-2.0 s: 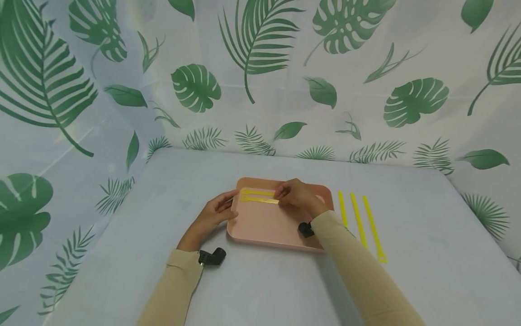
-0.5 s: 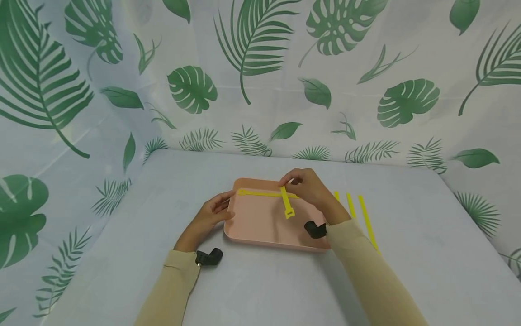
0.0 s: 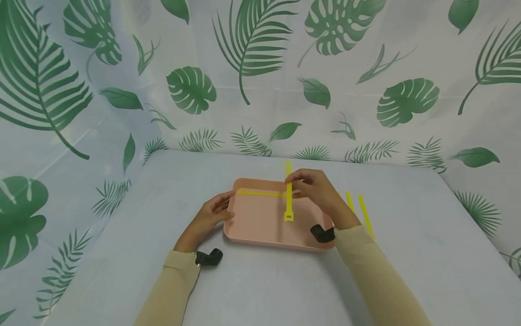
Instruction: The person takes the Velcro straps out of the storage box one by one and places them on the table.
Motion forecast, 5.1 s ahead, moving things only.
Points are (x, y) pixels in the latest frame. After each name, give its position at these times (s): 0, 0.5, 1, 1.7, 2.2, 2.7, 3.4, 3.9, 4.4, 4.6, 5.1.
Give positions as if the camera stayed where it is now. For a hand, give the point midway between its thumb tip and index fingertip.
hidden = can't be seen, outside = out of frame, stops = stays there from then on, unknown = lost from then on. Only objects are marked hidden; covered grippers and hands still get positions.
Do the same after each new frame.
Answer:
yellow Velcro strap: (289, 190) (304, 187) (318, 192) (343, 195) (361, 200) (376, 209) (383, 224) stops
right hand: (298, 183) (309, 184) (325, 182) (350, 186) (366, 190) (380, 199) (388, 214) (388, 219) (389, 209) (383, 201) (364, 192)

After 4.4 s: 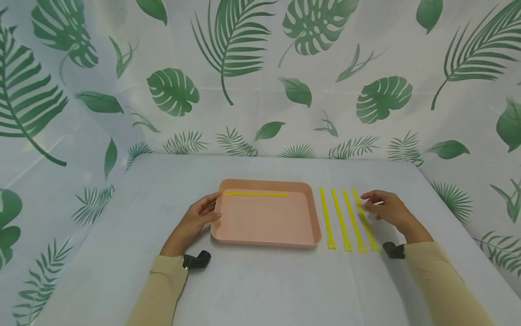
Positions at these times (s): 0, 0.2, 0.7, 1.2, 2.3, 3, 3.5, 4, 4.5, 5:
yellow Velcro strap: (256, 194) (256, 194) (256, 194) (256, 194) (256, 194) (256, 194) (255, 193) (258, 197) (259, 193) (277, 195)
right hand: (371, 202) (365, 195) (346, 187) (328, 184) (292, 181) (274, 188) (271, 192) (273, 196) (277, 193) (281, 183)

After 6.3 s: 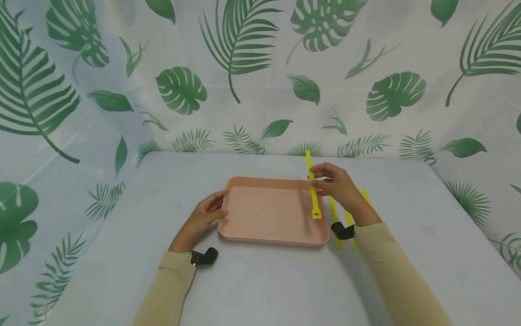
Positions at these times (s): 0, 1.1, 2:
yellow Velcro strap: (313, 185) (348, 194) (377, 206)
right hand: (318, 177) (354, 187) (383, 198)

